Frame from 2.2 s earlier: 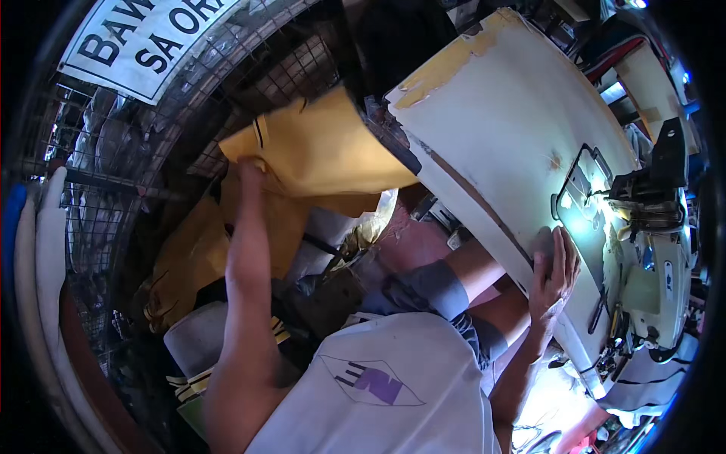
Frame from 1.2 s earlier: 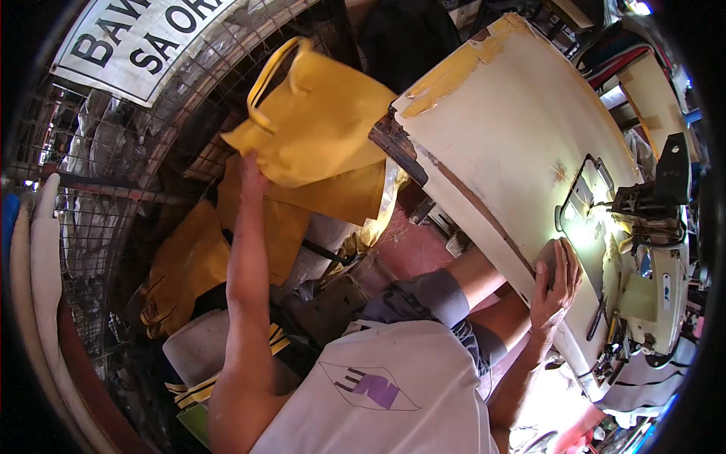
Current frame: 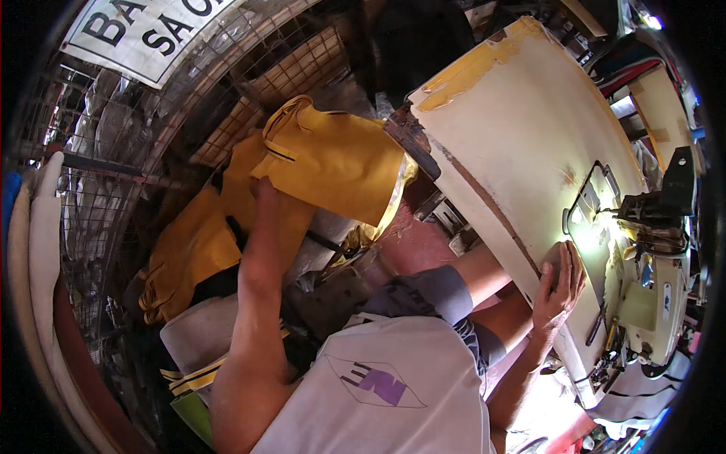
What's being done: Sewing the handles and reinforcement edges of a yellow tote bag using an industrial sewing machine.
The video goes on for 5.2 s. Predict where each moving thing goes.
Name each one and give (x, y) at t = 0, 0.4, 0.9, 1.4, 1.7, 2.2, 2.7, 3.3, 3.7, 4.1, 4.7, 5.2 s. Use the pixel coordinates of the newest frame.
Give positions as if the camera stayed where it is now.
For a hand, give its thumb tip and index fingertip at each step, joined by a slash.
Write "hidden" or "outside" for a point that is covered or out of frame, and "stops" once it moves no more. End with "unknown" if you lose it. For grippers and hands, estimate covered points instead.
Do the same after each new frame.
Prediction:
yellow tote panel with striped handle: (191, 250) (191, 250) (186, 256) (174, 203) (270, 124) (316, 169) (327, 172) (323, 148) (329, 161) stops
plain yellow fabric panel: (284, 221) (284, 221) (284, 221) (284, 221) (284, 221) (284, 221) (284, 221) (284, 221) (284, 221) (284, 221) (282, 210) (424, 271)
left hand: (269, 168)/(271, 164) (251, 206)/(240, 199) (220, 236)/(213, 234) (142, 179)/(142, 180) (329, 132)/(323, 136) (310, 195)/(303, 183) (270, 166)/(254, 167) (246, 141)/(235, 129) (304, 225)/(292, 215) (305, 224)/(290, 211) (283, 216)/(280, 208) (342, 225)/(343, 215)
right hand: (552, 265)/(566, 244) (561, 263)/(572, 244) (557, 259)/(566, 238) (555, 261)/(566, 241) (556, 263)/(568, 243) (555, 264)/(568, 243) (556, 265)/(567, 244) (556, 264)/(566, 244) (558, 264)/(568, 244) (555, 264)/(567, 243) (551, 263)/(564, 243) (503, 290)/(542, 242)

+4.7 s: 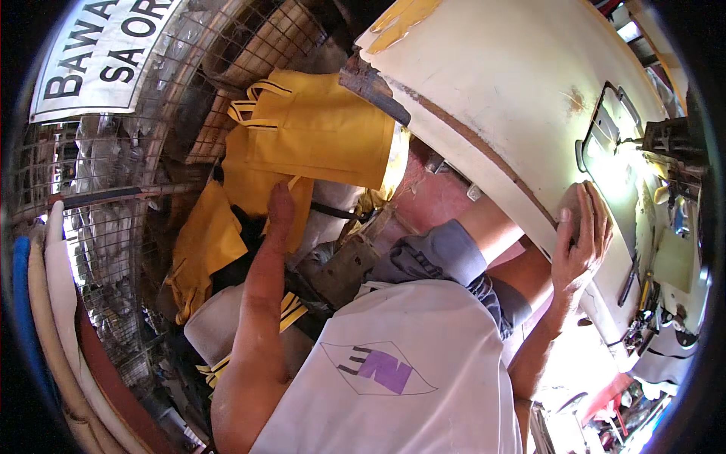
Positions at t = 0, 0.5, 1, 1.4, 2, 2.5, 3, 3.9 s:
plain yellow fabric panel: (259, 193) (391, 256) outside hidden (658, 199) (626, 188) (608, 145) (569, 126)
left hand: (290, 193)/(285, 186) (299, 199)/(305, 186) unknown
right hand: (571, 211)/(585, 185) (512, 248)/(553, 187) unknown

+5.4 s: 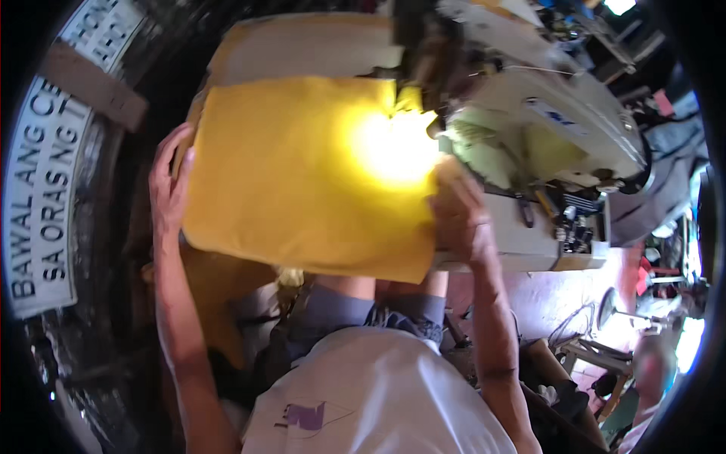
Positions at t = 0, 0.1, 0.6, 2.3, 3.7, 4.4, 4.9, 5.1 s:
yellow strap with black stripe: hidden hidden hidden (267, 341) (381, 263) (360, 274) (360, 281) (360, 282)
left hand: (198, 153)/(201, 134) (170, 301)/(194, 296) outside (276, 347)/(278, 327) (375, 271)/(377, 231) (360, 289)/(359, 253) (352, 284)/(358, 265) (352, 282)/(360, 267)
right hand: (440, 198)/(447, 169) (480, 182)/(479, 160) (492, 170)/(486, 156) (366, 305)/(351, 285) (370, 289)/(374, 261) (375, 303)/(376, 272) (376, 305)/(382, 278) (376, 315)/(383, 274)

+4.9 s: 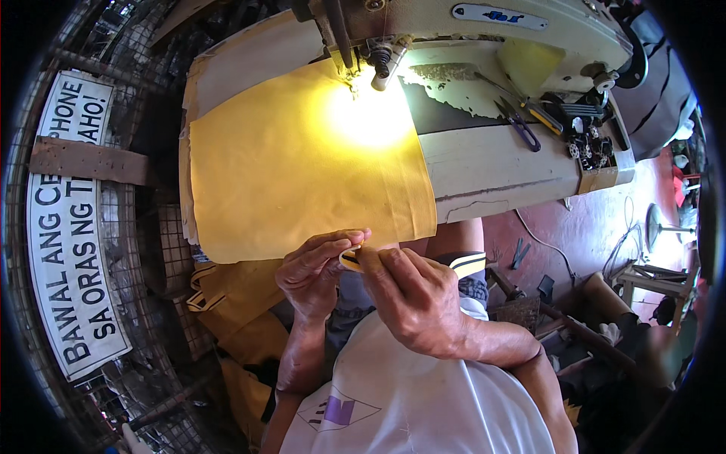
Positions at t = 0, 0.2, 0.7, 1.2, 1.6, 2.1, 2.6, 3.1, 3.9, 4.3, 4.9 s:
yellow strap with black stripe: (354, 259) (355, 259) (374, 241) (397, 257) (397, 255) (396, 250) (394, 247) (397, 245) (409, 135) (394, 120) (391, 119)
left hand: (348, 264)/(347, 243) (348, 261)/(349, 245) (366, 249)/(369, 239) (390, 254)/(372, 243) (385, 250)/(371, 242) (384, 246)/(369, 239) (388, 247)/(377, 235) (385, 244)/(382, 232) (336, 125)/(331, 102) (332, 142)/(331, 130) (334, 141)/(332, 129)
right hand: (380, 279)/(370, 249) (383, 288)/(372, 246) (384, 250)/(384, 231) (399, 244)/(401, 238) (391, 240)/(392, 240) (393, 240)/(392, 230) (394, 237)/(393, 226) (396, 237)/(409, 217) (375, 112)/(377, 106) (375, 112)/(374, 110) (364, 114)/(364, 111)

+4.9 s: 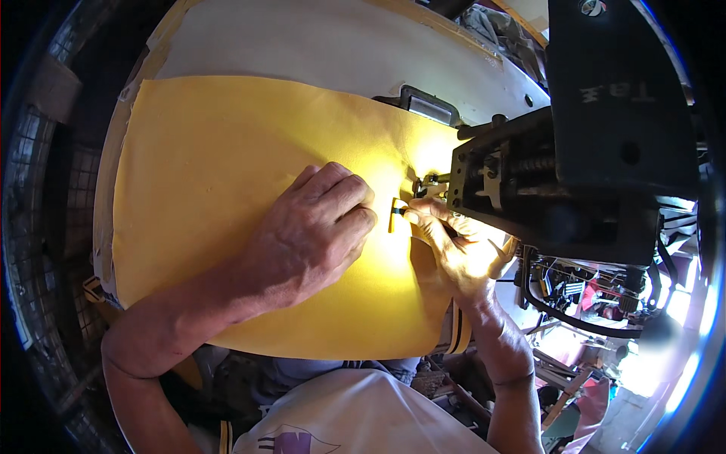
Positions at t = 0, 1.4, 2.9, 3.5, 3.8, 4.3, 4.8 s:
plain yellow fabric panel: (272, 216) (300, 218) (303, 224) (305, 222) (304, 225) (301, 222) (305, 217)
yellow strap with black stripe: (431, 236) (442, 244) (473, 266) (474, 282) (474, 282) (469, 262) (508, 305)
left hand: (352, 232)/(363, 224) (360, 262)/(378, 219) (361, 252)/(382, 211) (363, 253)/(384, 213) (361, 255)/(389, 215) (357, 257)/(391, 216) (361, 236)/(391, 194)
right hand: (401, 209)/(399, 199) (429, 253)/(425, 234) (461, 283)/(462, 257) (544, 289)/(560, 274) (544, 290)/(563, 278) (424, 262)/(409, 236) (497, 286)/(495, 269)

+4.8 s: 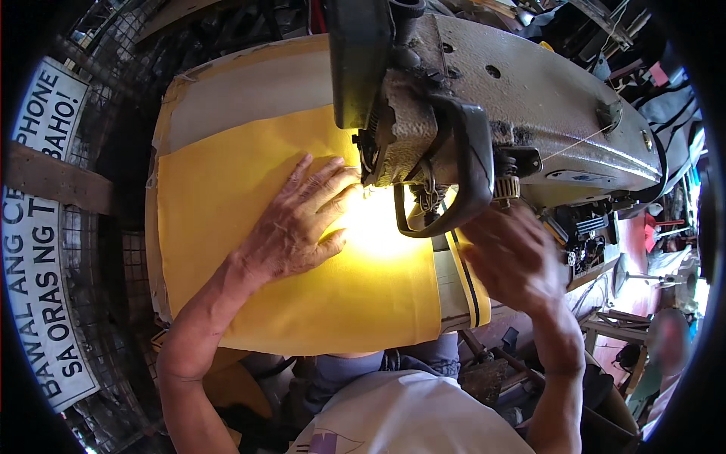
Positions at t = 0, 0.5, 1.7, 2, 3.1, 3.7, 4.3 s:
plain yellow fabric panel: (297, 233) (305, 237) (406, 251) (407, 252) (403, 239) (405, 245) (404, 250)
yellow strap with black stripe: (463, 261) (463, 261) (482, 221) (490, 232) (490, 232) (490, 232) (487, 240)
left hand: (344, 236)/(356, 195) (347, 222)/(357, 176) (375, 249)/(365, 209) (375, 250)/(364, 208) (372, 239)/(359, 185) (363, 230)/(352, 179) (331, 204)/(356, 175)
right hand: (473, 247)/(465, 231) (473, 334)/(481, 313) (519, 263)/(532, 232) (537, 261)/(557, 229) (660, 138)/(655, 123) (634, 242)/(646, 225) (515, 306)/(526, 298)

